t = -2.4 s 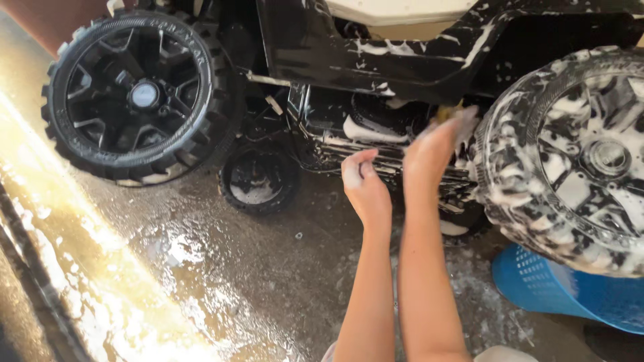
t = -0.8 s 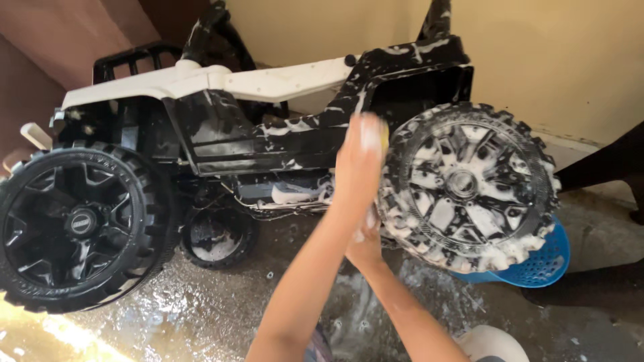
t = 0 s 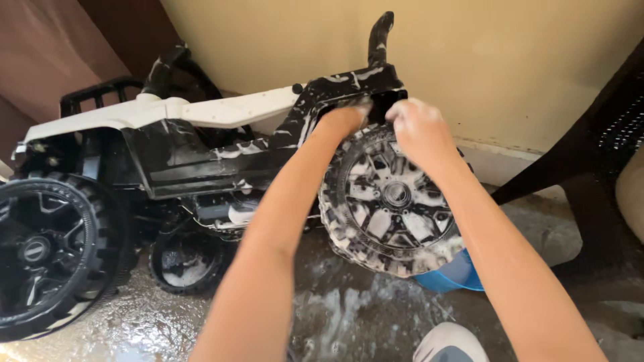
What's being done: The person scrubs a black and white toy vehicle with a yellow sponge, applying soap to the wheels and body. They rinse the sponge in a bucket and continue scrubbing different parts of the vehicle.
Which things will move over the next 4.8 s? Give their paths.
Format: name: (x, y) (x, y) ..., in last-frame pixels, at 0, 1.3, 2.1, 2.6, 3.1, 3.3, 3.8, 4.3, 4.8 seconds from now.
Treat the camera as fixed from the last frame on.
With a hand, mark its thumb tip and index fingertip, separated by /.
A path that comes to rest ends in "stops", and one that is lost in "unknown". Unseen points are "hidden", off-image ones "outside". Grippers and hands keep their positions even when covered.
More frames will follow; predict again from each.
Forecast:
yellow sponge: hidden (249, 205) (195, 199) (195, 205) (229, 241) (198, 220) (238, 225) (232, 244) (241, 238)
left hand: (365, 113)/(364, 107) (260, 214)/(262, 202) (209, 193)/(204, 186) (209, 205)/(202, 196) (236, 235)/(225, 242) (206, 215)/(195, 206) (252, 222)/(240, 219) (246, 246)/(232, 238) (258, 249)/(241, 231)
right hand: (394, 124)/(385, 126) (261, 158)/(270, 138) (234, 177)/(235, 159) (236, 176)/(230, 164) (238, 178)/(228, 164) (239, 178)/(232, 165) (241, 188)/(231, 174) (266, 241)/(249, 229) (249, 208)/(242, 208)

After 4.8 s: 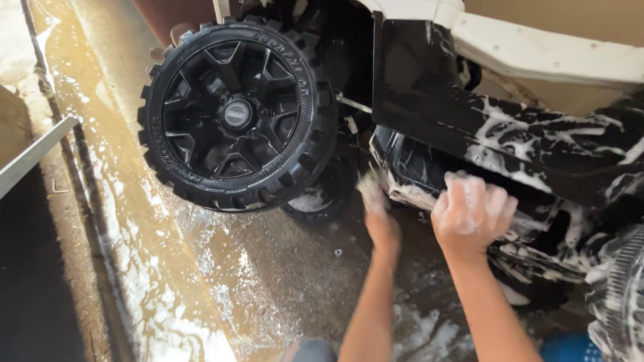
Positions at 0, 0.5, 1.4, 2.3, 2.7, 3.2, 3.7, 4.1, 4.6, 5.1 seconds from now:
yellow sponge: (370, 187) (410, 204) (422, 210) (448, 241) (469, 243) (484, 233) (501, 242) (504, 196) (461, 152) (370, 81)
left hand: (381, 209)/(376, 181) (404, 206)/(393, 189) (420, 214)/(421, 196) (454, 244)/(447, 227) (457, 265)/(462, 259) (435, 220)/(426, 199) (436, 212)/(436, 210) (421, 230)/(425, 223) (445, 165)/(449, 147) (407, 98)/(405, 78)
right hand: (457, 178)/(449, 173) (445, 225)/(436, 224) (454, 288)/(447, 282) (474, 269)/(466, 262) (476, 239)/(474, 236) (490, 229)/(499, 224) (489, 251)/(504, 240) (521, 206)/(535, 215) (466, 165)/(473, 153) (417, 158)/(444, 138)

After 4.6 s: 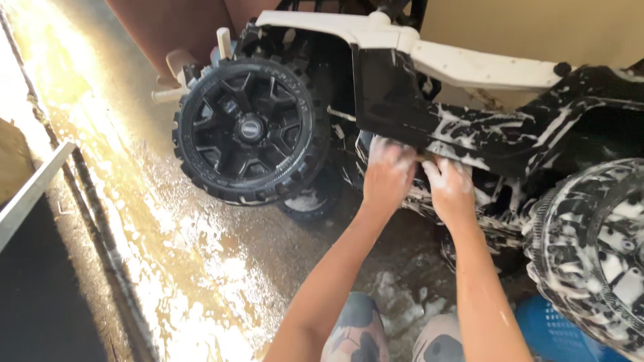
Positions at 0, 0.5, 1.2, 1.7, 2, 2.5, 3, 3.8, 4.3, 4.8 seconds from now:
yellow sponge: (421, 157) (348, 105) (376, 165) (397, 92) (388, 39) (432, 30) (460, 46) (479, 60) (515, 82) (537, 73)
left hand: (409, 167)/(410, 153) (379, 117)/(375, 102) (378, 163)/(380, 142) (426, 112)/(426, 80) (412, 59)/(400, 28) (433, 52)/(426, 36) (455, 71)/(466, 41) (486, 77)/(490, 48) (515, 91)/(527, 73) (520, 75)/(532, 55)
right hand: (426, 167)/(431, 157) (388, 164)/(407, 147) (390, 160)/(405, 147) (408, 169)/(413, 159) (408, 170)/(407, 160) (404, 176)/(401, 160) (407, 173)/(404, 168) (402, 172)/(403, 161) (406, 174)/(406, 159) (403, 170)/(410, 156)

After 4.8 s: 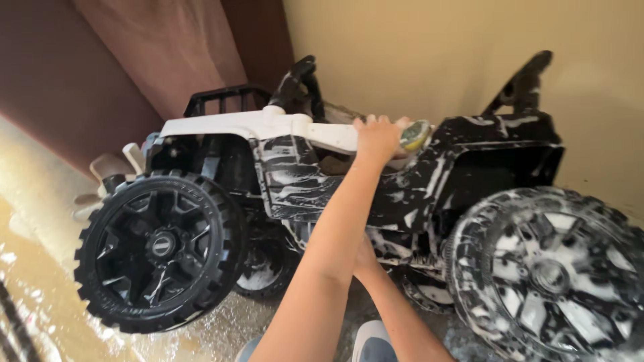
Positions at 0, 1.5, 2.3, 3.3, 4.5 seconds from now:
yellow sponge: (414, 135) (450, 122) (450, 102) (428, 122) (271, 226)
left hand: (401, 138)/(405, 122) (419, 162)/(401, 109) (416, 143)/(401, 112) (390, 130)/(387, 102) (275, 230)/(258, 211)
right hand: (330, 238)/(334, 223) (454, 113)/(466, 102) (455, 88)/(444, 90) (409, 119)/(418, 110) (263, 207)/(269, 184)

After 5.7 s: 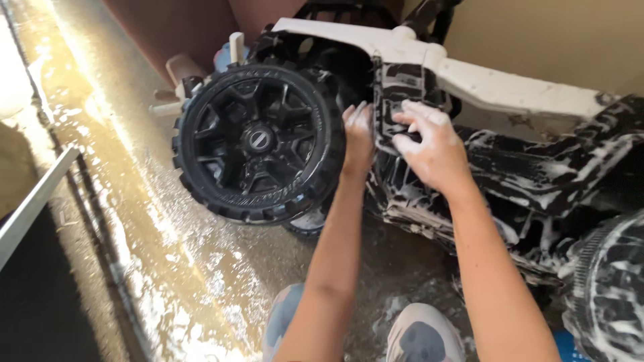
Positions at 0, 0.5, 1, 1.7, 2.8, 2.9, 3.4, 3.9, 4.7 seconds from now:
yellow sponge: hidden (373, 182) (365, 169) hidden (368, 186) (364, 179) hidden hidden hidden
left hand: (374, 122)/(376, 108) (377, 189)/(374, 171) (371, 182)/(371, 167) (353, 174)/(350, 166) (370, 195)/(362, 182) (367, 189)/(363, 180) (307, 220)/(307, 217) (294, 209)/(292, 206) (341, 225)/(339, 223)
right hand: (396, 144)/(400, 120) (398, 140)/(400, 124) (400, 135)/(398, 126) (393, 157)/(385, 148) (372, 236)/(370, 237) (372, 236)/(368, 238) (356, 249)/(349, 242) (349, 245)/(344, 244) (357, 265)/(354, 267)

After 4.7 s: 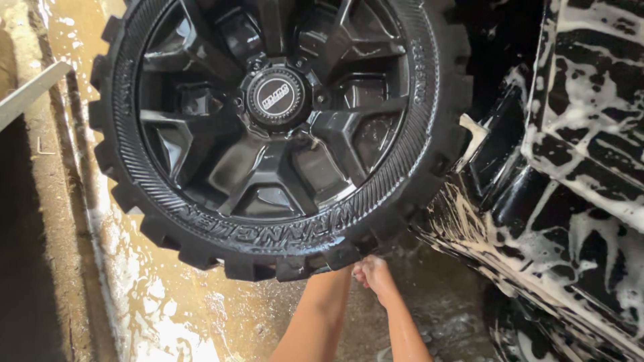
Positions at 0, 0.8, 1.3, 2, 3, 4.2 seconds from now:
left hand: (352, 212)/(350, 208) (326, 198)/(325, 193) (325, 201)/(324, 197) (342, 205)/(341, 201) (354, 214)/(355, 211) (285, 171)/(291, 169)
right hand: (361, 265)/(356, 267) (360, 251)/(354, 247) (362, 250)/(356, 248) (357, 248)/(353, 244) (373, 233)/(370, 234) (340, 221)/(348, 212)

